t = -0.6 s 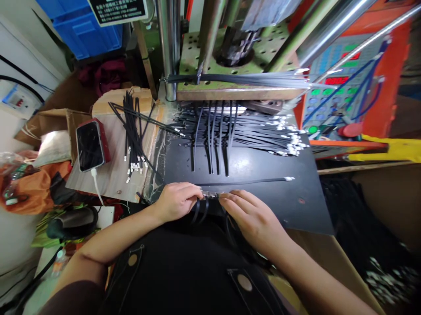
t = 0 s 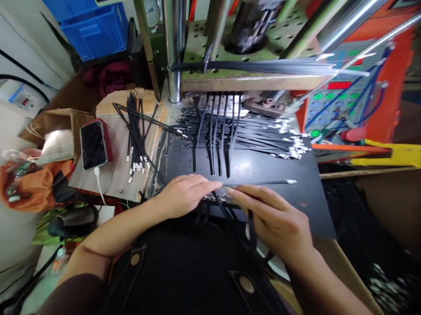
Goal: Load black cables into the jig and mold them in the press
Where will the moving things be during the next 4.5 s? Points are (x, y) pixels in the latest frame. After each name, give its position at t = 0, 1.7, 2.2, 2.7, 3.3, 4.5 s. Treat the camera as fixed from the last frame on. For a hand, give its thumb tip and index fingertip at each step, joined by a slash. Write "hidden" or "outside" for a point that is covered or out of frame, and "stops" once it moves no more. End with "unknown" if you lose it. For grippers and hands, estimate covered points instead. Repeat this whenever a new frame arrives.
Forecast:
slotted metal jig bar: hidden (221, 93) (228, 89) (233, 91) (258, 146) (263, 154)
bunch of black cables: (216, 136) (214, 140) (215, 137) (218, 141) (271, 165) (246, 134)
bunch of black cables: (230, 223) (223, 215) (223, 215) (223, 215) (223, 215) (224, 222)
left hand: (208, 191)/(223, 188) (206, 95)/(205, 95) unknown
right hand: (243, 198)/(221, 193) (229, 78)/(220, 90) (278, 102)/(270, 103) (263, 90)/(254, 89) (266, 159)/(247, 144) (264, 182)/(263, 180)

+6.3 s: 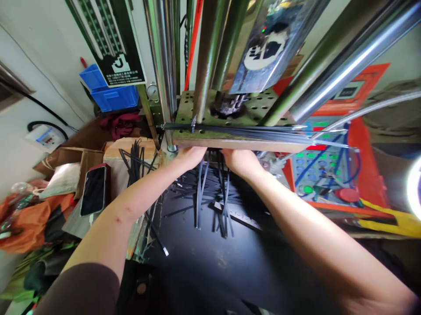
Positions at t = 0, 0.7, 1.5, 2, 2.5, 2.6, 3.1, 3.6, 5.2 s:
slotted metal jig bar: (237, 216) (237, 216) (237, 216) (231, 220) (195, 255) (195, 255) (195, 255) (211, 262) (192, 256)
bunch of black cables: (148, 165) (148, 165) (148, 165) (148, 165) (148, 167) (147, 167) (189, 224) (241, 302) (234, 291)
single black cable: hidden (149, 216) (149, 216) (151, 214) (152, 212) (145, 215) (61, 218) (203, 266) hidden
left hand: (205, 145)/(208, 144) (156, 262)/(177, 273) (147, 263)/(153, 267) (168, 248)/(166, 248) (160, 268)/(159, 264) (145, 266)/(153, 261) (55, 219)/(64, 213) (195, 249)/(203, 257) (146, 246)/(160, 248)

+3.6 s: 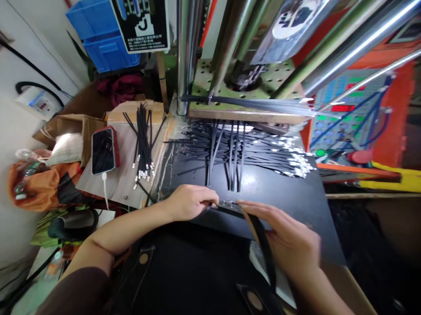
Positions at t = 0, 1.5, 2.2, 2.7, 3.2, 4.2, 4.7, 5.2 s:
slotted metal jig bar: (226, 207) (209, 200) (209, 200) (221, 204) stops
bunch of black cables: (227, 156) (227, 156) (227, 156) (227, 156) (227, 156) (227, 156) (227, 156) (222, 148)
bunch of black cables: (257, 232) (243, 229) (240, 229) (232, 228) (232, 226) (227, 221) (233, 222) (233, 222)
left hand: (206, 201)/(214, 206) (162, 196)/(175, 198) (77, 190)/(85, 187) (200, 199)/(203, 198) (206, 199)/(209, 201) (202, 196)/(208, 196) (201, 143)/(215, 143) (208, 109)/(211, 107)
right hand: (251, 214)/(240, 210) (240, 203)/(230, 205) (194, 174)/(192, 177) unknown

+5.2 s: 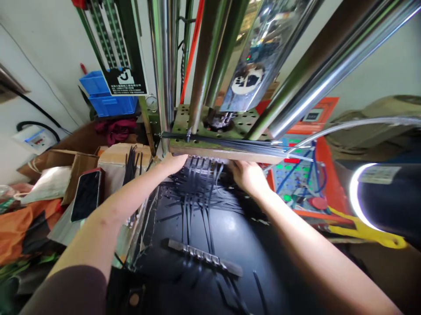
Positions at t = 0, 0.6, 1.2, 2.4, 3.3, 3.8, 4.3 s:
slotted metal jig bar: (205, 163) (233, 225) stops
slotted metal jig bar: (204, 257) (204, 257) (204, 257) (206, 164) (208, 156) (208, 156) hidden
bunch of black cables: (199, 197) (251, 245) (226, 192) hidden hidden hidden hidden
bunch of black cables: (214, 282) (214, 282) (214, 282) (202, 201) stops
left hand: (187, 159)/(190, 157) (230, 217)/(227, 221) (205, 197)/(209, 185) (193, 155)/(195, 154) (182, 181)/(196, 171) unknown
right hand: (231, 164)/(225, 158) (267, 237)/(248, 216) (250, 196)/(240, 185) unknown

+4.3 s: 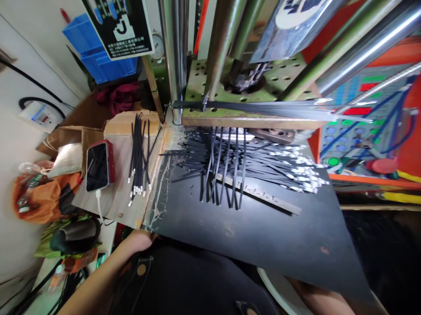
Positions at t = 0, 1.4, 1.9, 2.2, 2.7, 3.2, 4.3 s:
slotted metal jig bar: (258, 194) (258, 194) (258, 194) (258, 194) (217, 219) (226, 223) (218, 221)
bunch of black cables: (138, 155) (147, 156) (170, 179) (192, 200) (252, 260) (257, 266) (236, 253)
single black cable: hidden (134, 175) (116, 181) (72, 180) (200, 233) (206, 249) hidden
left hand: (155, 234)/(158, 236) (141, 208)/(144, 197) (73, 203)/(82, 196) (133, 199)/(140, 191) (207, 218)/(209, 215) (210, 215)/(223, 200) (197, 216)/(208, 219)
right hand: (281, 262)/(271, 247) (158, 180)/(157, 172) unknown

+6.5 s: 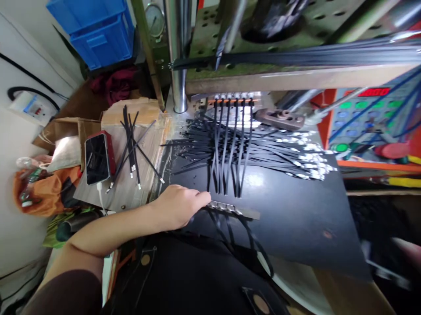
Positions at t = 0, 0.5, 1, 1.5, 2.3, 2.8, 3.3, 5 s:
slotted metal jig bar: (225, 208) (220, 205) (220, 205) (220, 205) (220, 200) (227, 151) (232, 110) hidden
slotted metal jig bar: (232, 102) (232, 102) (240, 105) (281, 183) (295, 198) stops
bunch of black cables: (229, 149) (229, 149) (227, 153) (308, 205) (243, 147) hidden hidden hidden
bunch of black cables: (237, 236) (230, 230) (230, 230) (230, 230) (224, 224) (229, 185) (233, 158) (233, 157)
left hand: (191, 205)/(197, 206) (195, 132)/(208, 128) (208, 107)/(215, 106) (284, 167)/(265, 183) (191, 200)/(188, 194) unknown

